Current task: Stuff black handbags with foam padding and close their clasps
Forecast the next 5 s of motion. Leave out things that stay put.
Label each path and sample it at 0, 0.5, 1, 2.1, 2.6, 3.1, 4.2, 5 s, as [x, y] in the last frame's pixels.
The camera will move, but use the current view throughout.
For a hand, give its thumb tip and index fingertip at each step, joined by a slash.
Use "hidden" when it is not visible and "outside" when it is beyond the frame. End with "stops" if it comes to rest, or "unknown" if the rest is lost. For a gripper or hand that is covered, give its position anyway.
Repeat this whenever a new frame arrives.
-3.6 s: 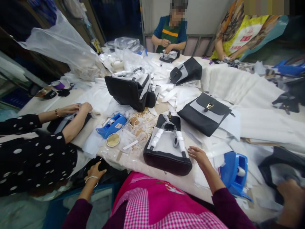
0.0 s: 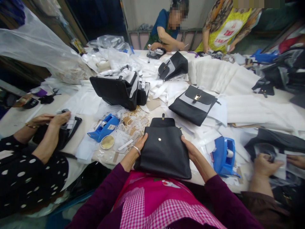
left hand: [147, 135]/[150, 135] [146, 134]/[148, 133] [153, 138]/[156, 135] [156, 140]/[156, 141] unknown
right hand: [181, 136]/[174, 140] [158, 129]/[154, 124] [165, 140]/[163, 139] [166, 151]/[158, 146] [165, 152]/[157, 148] [162, 134]/[156, 128] [152, 133]/[151, 131] [158, 130]/[158, 128]

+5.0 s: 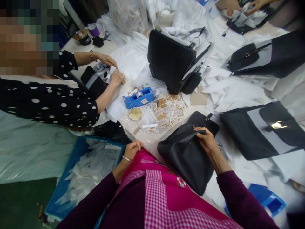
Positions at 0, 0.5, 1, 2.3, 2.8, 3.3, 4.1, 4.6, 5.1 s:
black handbag with gold clasp: [190, 153] [189, 153] [188, 155] [190, 152] [190, 153] [185, 153] [184, 151] [188, 151] [191, 152]
left hand: [141, 146]/[140, 151] [126, 158]/[127, 157] [167, 153]/[166, 144] [165, 142]/[167, 140] [167, 147]/[164, 143] [167, 141]/[165, 138] [177, 128]/[175, 128] [184, 131]/[181, 126] [186, 128]/[184, 123]
right hand: [196, 134]/[197, 132] [193, 135]/[195, 131] [194, 132]/[195, 133] [194, 134]/[195, 133] [191, 131]/[192, 129] [180, 130]/[181, 128] [180, 129]/[179, 127] [226, 160]/[223, 157] [217, 166]/[216, 158]

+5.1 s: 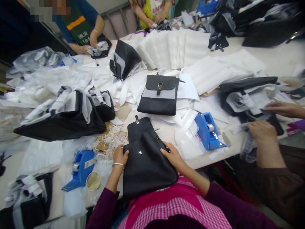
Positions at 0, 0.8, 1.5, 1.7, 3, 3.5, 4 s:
black handbag with gold clasp: [147, 159] [143, 165] [141, 163] [144, 162] [146, 156] [141, 155] [142, 156]
left hand: [130, 148]/[126, 145] [140, 139]/[139, 141] [140, 133]/[141, 134] [123, 144]/[120, 145] [132, 144]/[131, 139] [122, 163]/[123, 166] [131, 183]/[125, 181]
right hand: [162, 149]/[161, 142] [152, 160]/[148, 153] [148, 146]/[148, 143] [151, 143]/[153, 146] [140, 150]/[133, 148] [138, 152]/[132, 147] [138, 151]/[132, 145]

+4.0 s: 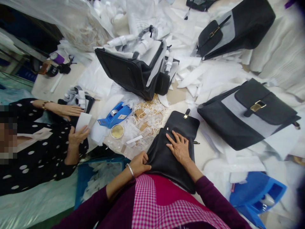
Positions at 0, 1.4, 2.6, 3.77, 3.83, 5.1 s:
left hand: [151, 168]/[147, 161] [149, 167]/[148, 165] [146, 170]/[147, 167] [150, 153]/[147, 153] [150, 153]/[147, 153] [161, 133]/[161, 132]
right hand: [169, 144]/[167, 135] [166, 153]/[160, 153] [159, 157]/[157, 154] [160, 141]/[157, 138] [160, 141]/[157, 138] [188, 142]/[190, 140]

